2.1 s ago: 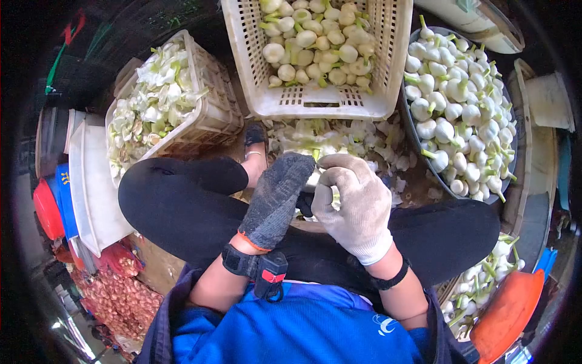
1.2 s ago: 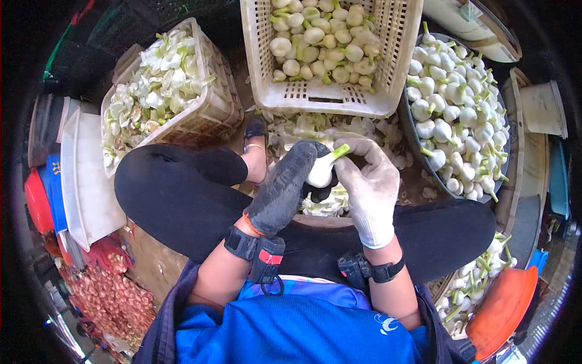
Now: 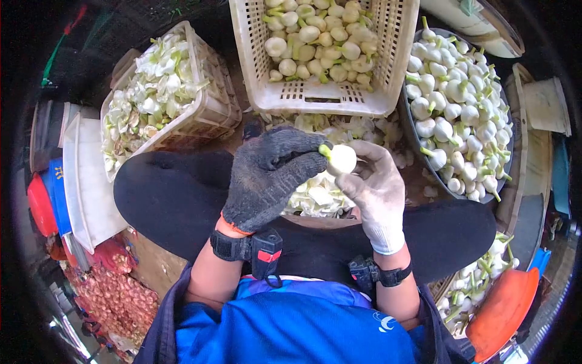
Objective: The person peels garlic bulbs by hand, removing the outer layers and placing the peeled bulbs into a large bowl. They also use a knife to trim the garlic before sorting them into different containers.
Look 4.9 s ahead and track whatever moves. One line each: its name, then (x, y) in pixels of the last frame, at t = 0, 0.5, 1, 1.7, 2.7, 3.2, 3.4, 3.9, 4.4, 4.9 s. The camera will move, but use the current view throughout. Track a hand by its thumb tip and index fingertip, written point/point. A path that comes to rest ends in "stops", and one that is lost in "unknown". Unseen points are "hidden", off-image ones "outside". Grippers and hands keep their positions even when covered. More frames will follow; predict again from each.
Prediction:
garlic bulb with green stem: (342, 159) (346, 172) (357, 191) (492, 118) hidden hidden hidden hidden hidden hidden
garlic bulb with green stem: hidden hidden hidden hidden (330, 76) (329, 146) (316, 161) (292, 184) (309, 204) (310, 183)
left hand: (318, 163)/(319, 146) (323, 168)/(326, 150) (289, 150)/(286, 131) (344, 148)/(350, 140) (325, 71)/(323, 68) (331, 161)/(318, 140) (319, 152)/(309, 147) (278, 157)/(302, 153) (316, 188)/(319, 179) (296, 160)/(319, 158)
right hand: (338, 175)/(352, 147) (331, 186)/(348, 159) (337, 215)/(361, 180) (486, 126)/(505, 121) (365, 117)/(374, 96) (350, 151)/(355, 142) (337, 168)/(340, 164) (346, 177)/(344, 155) (325, 176)/(321, 169) (348, 188)/(360, 161)

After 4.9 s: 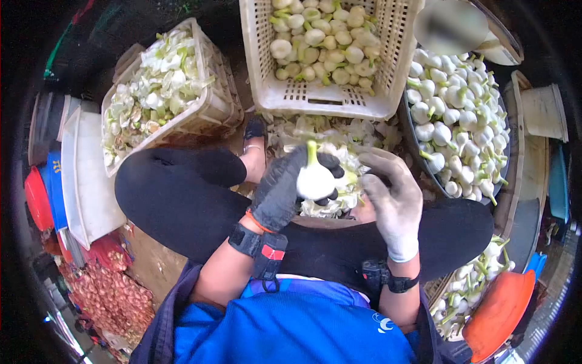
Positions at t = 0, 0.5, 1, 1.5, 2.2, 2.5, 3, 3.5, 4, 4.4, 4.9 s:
white perforated plastic crate of garlic: (327, 51) (327, 51) (327, 51) (324, 10) (333, 25) (331, 35) (328, 41) stops
garlic bulb with green stem: (315, 181) (329, 189) (487, 95) hidden hidden hidden hidden hidden hidden hidden hidden
garlic bulb with green stem: hidden hidden hidden hidden hidden hidden (366, 89) (350, 110) (324, 156) (313, 159) (319, 191)
left hand: (302, 158)/(324, 157) (270, 119)/(297, 122) (337, 152)/(334, 145) (253, 48)/(223, 42) (264, 56)/(254, 61) (263, 59)/(250, 62) (279, 119)/(272, 107) (306, 120)/(334, 134) (314, 150)/(330, 148) (299, 151)/(316, 146) (305, 177)/(330, 170)
right hand: (353, 187)/(364, 161) (351, 221)/(358, 211) (481, 111)/(489, 105) (397, 25)/(420, 19) (402, 34)/(406, 40) (403, 50)/(412, 48) (352, 100)/(355, 84) (345, 120)/(352, 108) (342, 167)/(347, 160) (328, 168)/(332, 162) (380, 147)/(386, 145)

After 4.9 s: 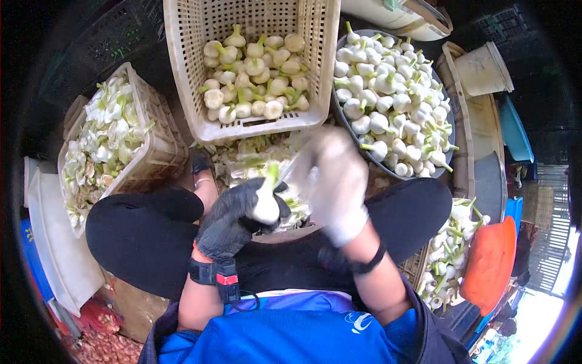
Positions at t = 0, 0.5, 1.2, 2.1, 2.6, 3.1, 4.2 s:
garlic bulb with green stem: (266, 207) (267, 217) (260, 211) (288, 200) (288, 210) (343, 189) hidden
left hand: (249, 199)/(272, 186) (251, 192)/(266, 194) (258, 191)/(258, 180) (265, 210)/(263, 195) (264, 205)/(262, 196) (224, 189)/(240, 187) (283, 107)/(269, 98)
right hand: (313, 153)/(318, 150) (285, 199)/(285, 185) (278, 200)/(276, 194) (276, 221)/(279, 183) (280, 236)/(274, 189) (360, 163)/(335, 156) (322, 148)/(315, 142)

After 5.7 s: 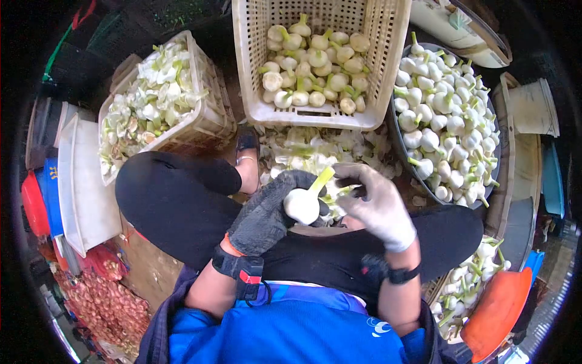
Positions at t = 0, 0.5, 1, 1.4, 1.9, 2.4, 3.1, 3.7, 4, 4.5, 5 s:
garlic bulb with green stem: (302, 205) (304, 207) (335, 303) (343, 200) (430, 187) (492, 173) hidden hidden hidden hidden hidden
garlic bulb with green stem: (283, 99) (283, 99) (283, 99) (283, 99) (283, 99) (289, 95) (321, 169) (307, 185) (300, 191) (297, 198) (302, 212)
left hand: (305, 202)/(313, 186) (312, 209)/(306, 184) (231, 145)/(228, 138) (322, 192)/(318, 179) (267, 158)/(274, 132) (309, 114)/(300, 94) (339, 181)/(333, 145) (295, 185)/(302, 162) (295, 182)/(296, 157) (282, 181)/(298, 177) (311, 199)/(306, 188)
right hand: (345, 200)/(342, 174) (324, 200)/(317, 196) (353, 279)/(339, 252) (338, 217)/(342, 176) (439, 179)/(428, 168) (489, 174)/(491, 167) (355, 168)/(357, 162) (324, 195)/(327, 189) (316, 195)/(318, 189) (320, 194)/(322, 172) (325, 194)/(322, 187)

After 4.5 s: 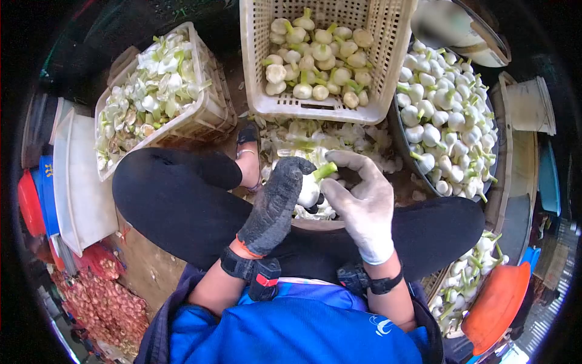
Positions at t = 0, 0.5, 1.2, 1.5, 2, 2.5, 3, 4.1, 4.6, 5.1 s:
garlic bulb with green stem: (307, 189) (312, 204) (332, 198) (340, 187) (342, 181) (337, 210) (327, 181) (366, 166) hidden hidden
left hand: (294, 171)/(307, 169) (324, 190)/(318, 179) (318, 191)/(319, 188) (313, 173)/(310, 175) (345, 197)/(337, 160) (336, 210)/(353, 195) (321, 184)/(326, 159) (343, 169)/(341, 169) (338, 158)/(336, 154) (319, 92)/(310, 82)
right hand: (332, 185)/(334, 163) (336, 185)/(334, 178) (329, 218)/(327, 174) (346, 204)/(362, 191) (365, 200)/(380, 185) (385, 150)/(385, 140) (346, 194)/(356, 182) (398, 162)/(375, 146) (423, 130)/(411, 123) (387, 128)/(382, 120)

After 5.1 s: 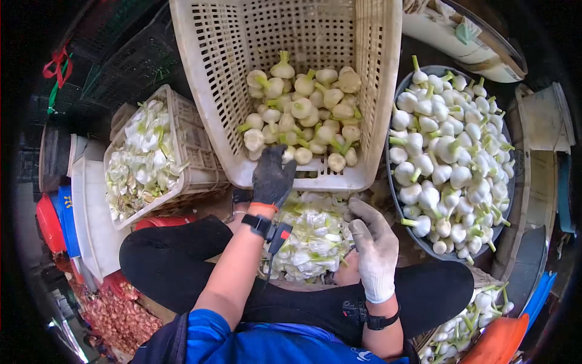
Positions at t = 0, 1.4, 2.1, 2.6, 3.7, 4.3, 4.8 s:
garlic bulb with green stem: (286, 155) (277, 266) (261, 274) (264, 287) (266, 285) (306, 299) (290, 287)
left hand: (296, 163)/(287, 150) (275, 274)/(265, 251) (263, 286)/(254, 262) (262, 301)/(262, 269) (248, 279)/(276, 274) (253, 272)/(254, 246) (288, 311)/(282, 301)
right hand: (352, 224)/(352, 210) (287, 291)/(287, 293) (265, 302)/(263, 299) (342, 265)/(344, 261) (303, 291)/(311, 266) (318, 325)/(324, 321) (316, 295)/(320, 274)

